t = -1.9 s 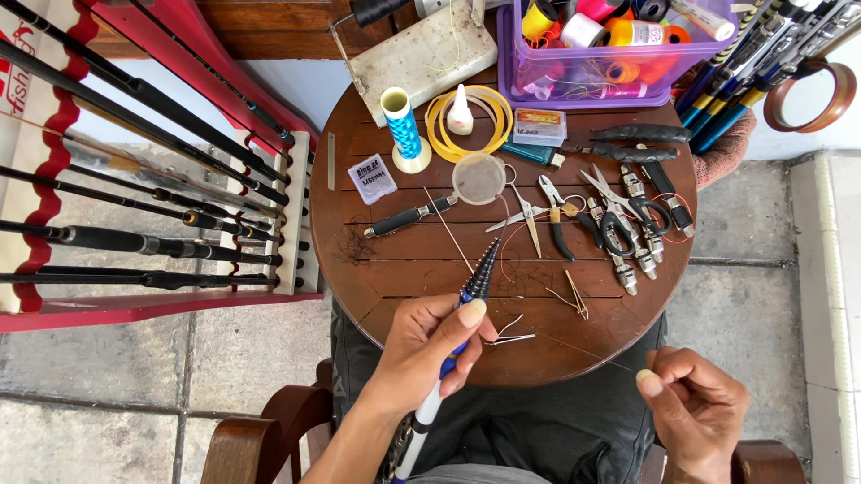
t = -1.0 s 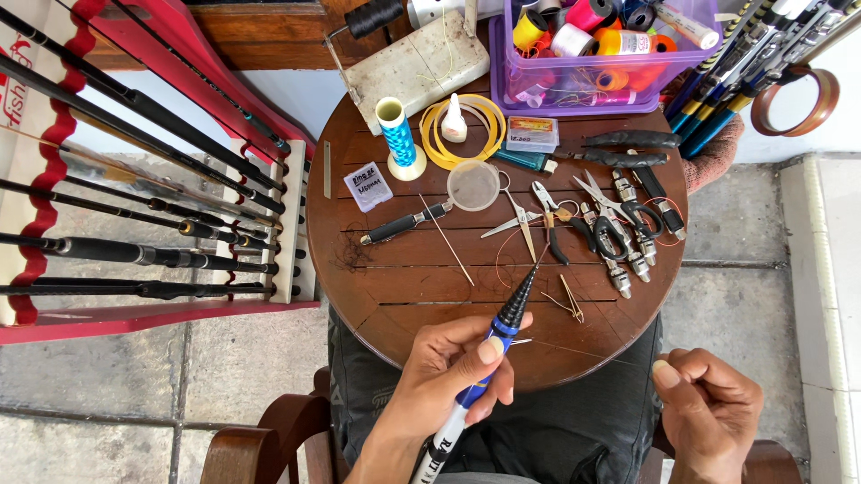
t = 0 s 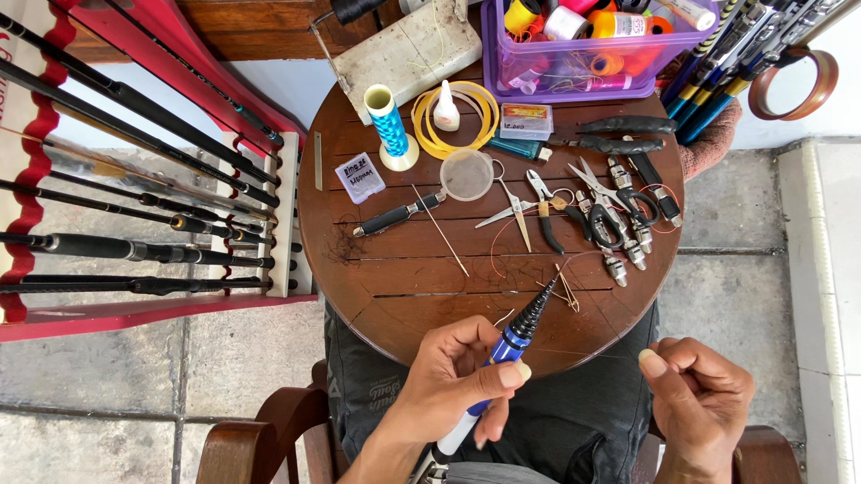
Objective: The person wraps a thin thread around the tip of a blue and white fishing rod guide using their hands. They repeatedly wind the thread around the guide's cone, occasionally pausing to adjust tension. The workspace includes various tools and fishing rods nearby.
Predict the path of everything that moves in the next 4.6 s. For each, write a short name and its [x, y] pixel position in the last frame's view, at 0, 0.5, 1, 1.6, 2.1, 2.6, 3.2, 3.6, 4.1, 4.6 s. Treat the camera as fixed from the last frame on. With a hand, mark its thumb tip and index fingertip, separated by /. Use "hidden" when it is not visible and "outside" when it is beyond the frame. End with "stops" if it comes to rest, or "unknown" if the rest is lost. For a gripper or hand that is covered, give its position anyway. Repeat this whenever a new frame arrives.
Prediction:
blue and white telescopic fishing rod: [486, 389] [483, 384] [477, 397] [471, 384] [473, 387] [472, 410] [472, 416] [476, 408] [475, 403] [480, 397]
thin black wrapping thread: [592, 355] [594, 364] [590, 364] [570, 348] [574, 350] [572, 365] stops
left hand: [524, 373]/[495, 372] [518, 362]/[501, 368] [502, 357]/[526, 372] [484, 344]/[521, 366] [485, 343]/[529, 357] [491, 367]/[531, 374] [498, 372]/[532, 362] [516, 390]/[508, 383] [496, 362]/[528, 356] [526, 388]/[495, 377]
right hand: [648, 359]/[676, 393] [668, 378]/[691, 413] [643, 370]/[675, 409] [627, 351]/[654, 387] [627, 356]/[655, 392] [626, 370]/[653, 409] [629, 381]/[658, 421] [629, 377]/[658, 416] stops

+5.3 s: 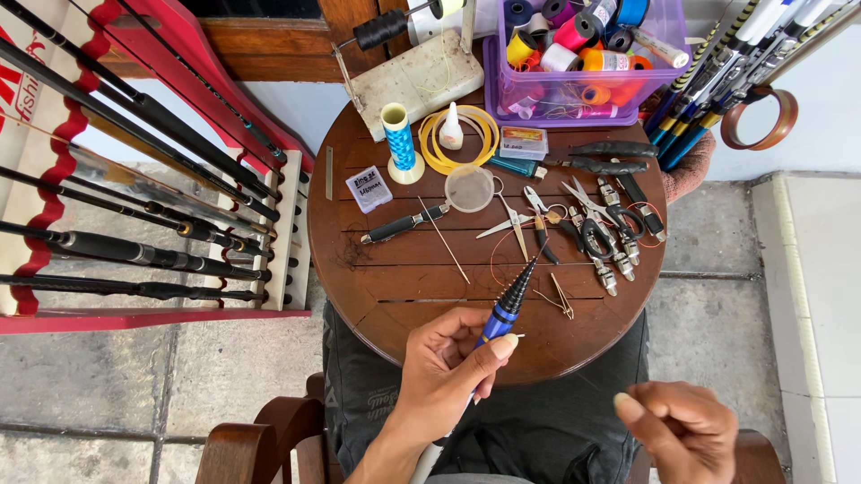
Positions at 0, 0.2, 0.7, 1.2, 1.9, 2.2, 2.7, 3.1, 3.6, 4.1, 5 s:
blue and white telescopic fishing rod: [478, 363] [478, 372] [476, 385] [479, 382] [484, 380] [484, 381] [495, 387] [493, 386] [487, 377] [486, 370] [483, 368]
thin black wrapping thread: [572, 368] [577, 360] [571, 355] [573, 353] [573, 352] [573, 352] [581, 356] [580, 355] stops
left hand: [509, 343]/[507, 333] [503, 350]/[502, 340] [498, 345]/[526, 347] [499, 342]/[526, 344] [502, 338]/[530, 337] [504, 337]/[531, 338] [528, 359]/[536, 362] [534, 366]/[513, 359] [530, 365]/[500, 351] [529, 371]/[498, 348] [534, 379]/[508, 341]
right hand: [610, 398]/[673, 434] [634, 382]/[685, 424] [620, 366]/[657, 406] [622, 366]/[656, 404] [623, 365]/[658, 402] [621, 365]/[659, 401] [625, 365]/[659, 401] [624, 366]/[652, 398] [634, 363]/[658, 397] [634, 358]/[659, 391] [631, 356]/[651, 384]

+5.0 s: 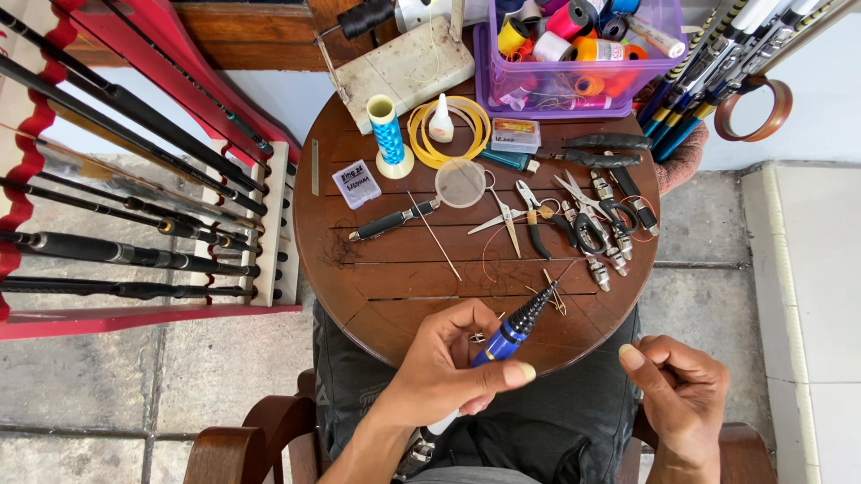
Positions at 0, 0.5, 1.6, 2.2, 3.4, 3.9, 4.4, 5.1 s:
blue and white telescopic fishing rod: [476, 372] [477, 370] [501, 388] [497, 373] [419, 375] [415, 374] [406, 372] [396, 374]
red string loop: [487, 243] [487, 243] [487, 243] [487, 243] [487, 243] [487, 243] [487, 243] [522, 226]
left hand: [528, 384]/[501, 344] [524, 370]/[493, 348] [538, 369]/[529, 367] [536, 356]/[519, 317] [446, 360]/[432, 329] [443, 349]/[425, 325] [434, 350]/[415, 326] [424, 356]/[404, 329]
right hand: [625, 356]/[646, 384] [625, 353]/[647, 386] [624, 361]/[652, 398] [611, 354]/[639, 390] [550, 324]/[531, 299] [572, 228]/[571, 205] [554, 215]/[568, 212] [566, 194]/[571, 198]

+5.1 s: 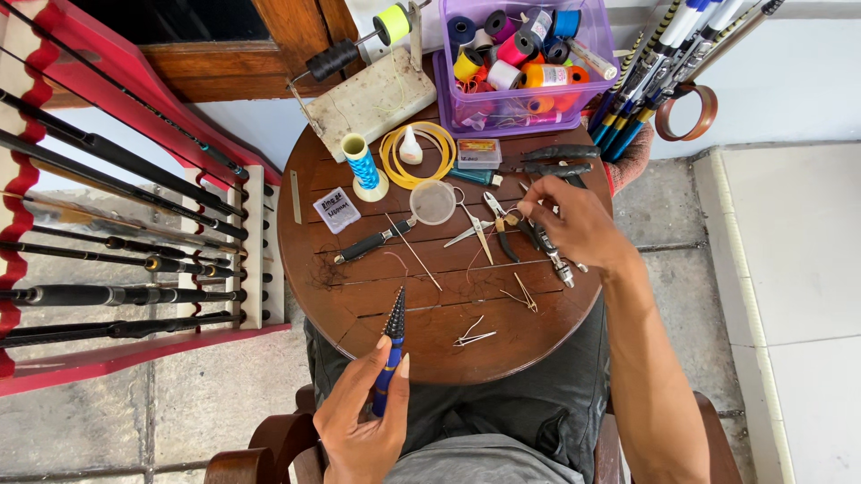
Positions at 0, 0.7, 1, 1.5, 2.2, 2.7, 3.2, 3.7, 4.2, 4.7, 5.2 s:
blue and white telescopic fishing rod: [383, 384] [382, 387] [384, 388] [401, 379] [414, 377] [433, 365] [502, 385] [471, 365] [474, 365] [517, 423] [524, 429]
red string loop: [487, 237] [536, 253] [552, 240] [583, 216] [586, 229] [583, 214] [475, 281] [524, 296] [521, 310] [485, 328] [452, 346]
left hand: [407, 366]/[388, 344] [408, 368]/[389, 347] [408, 371]/[389, 350] [420, 367]/[402, 345] [432, 364]/[417, 341] [457, 349]/[438, 319] [528, 368]/[525, 340] [528, 360]/[488, 315] [526, 350]/[496, 312] [549, 424]/[555, 402] [541, 431]/[566, 396]
right hand: [522, 207]/[527, 209] [554, 251]/[532, 225] [573, 236]/[535, 208] [588, 199]/[580, 190] [592, 228]/[580, 227] [622, 204]/[616, 203] [461, 259]/[451, 244] [543, 326]/[578, 324] [567, 351]/[581, 348] [664, 118]/[676, 129] [475, 347]/[507, 323]

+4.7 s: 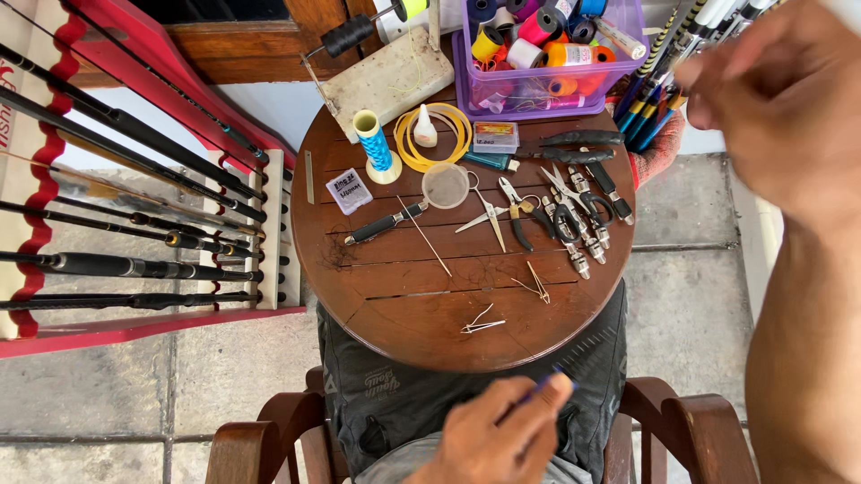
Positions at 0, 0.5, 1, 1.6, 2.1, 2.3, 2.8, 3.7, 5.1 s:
blue and white telescopic fishing rod: [518, 406] [525, 414] [481, 342] [484, 341] [481, 343] [474, 341] [464, 355] [441, 348] [463, 361]
red string loop: [490, 310] [455, 326] [512, 322] [517, 308] [500, 300] [496, 301] [480, 298] [452, 303] [495, 308]
thin black wrapping thread: hidden hidden hidden hidden hidden hidden hidden [530, 319] [547, 314]
left hand: [552, 410]/[558, 386] [543, 418]/[570, 381] [552, 364]/[497, 298] [500, 317]/[499, 291] [504, 333]/[513, 310] [498, 331]/[509, 307] [489, 336]/[482, 310] [463, 342]/[451, 295] [482, 318]/[499, 341]
right hand: [691, 92]/[704, 103] [478, 328]/[512, 305] [535, 341]/[569, 341] [541, 302]/[573, 309] [528, 282]/[541, 320] [535, 273]/[547, 317] [586, 297]/[462, 262] [578, 322]/[596, 347] [593, 316]/[608, 339]

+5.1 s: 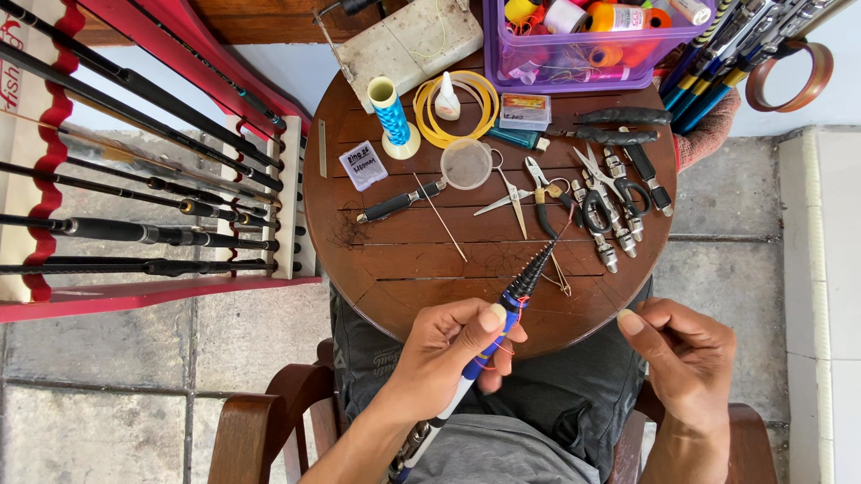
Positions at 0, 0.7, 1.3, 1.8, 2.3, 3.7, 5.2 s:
red string loop: [517, 307] [502, 296] [531, 298] [523, 323] [503, 298] [528, 318] [541, 325]
thin black wrapping thread: [572, 313] [573, 314] [574, 317] [575, 319] [572, 319] [567, 320] [553, 332]
left hand: [501, 318]/[519, 342] [493, 317]/[524, 342] [492, 327]/[525, 342] [498, 329]/[517, 349] [498, 322]/[522, 350] [526, 349]/[487, 340] [532, 359]/[495, 346]
right hand: [624, 319]/[638, 346] [630, 320]/[644, 348] [626, 320]/[642, 353] [626, 321]/[645, 357] [624, 321]/[638, 351] [612, 323]/[633, 360] [583, 331]/[625, 370]

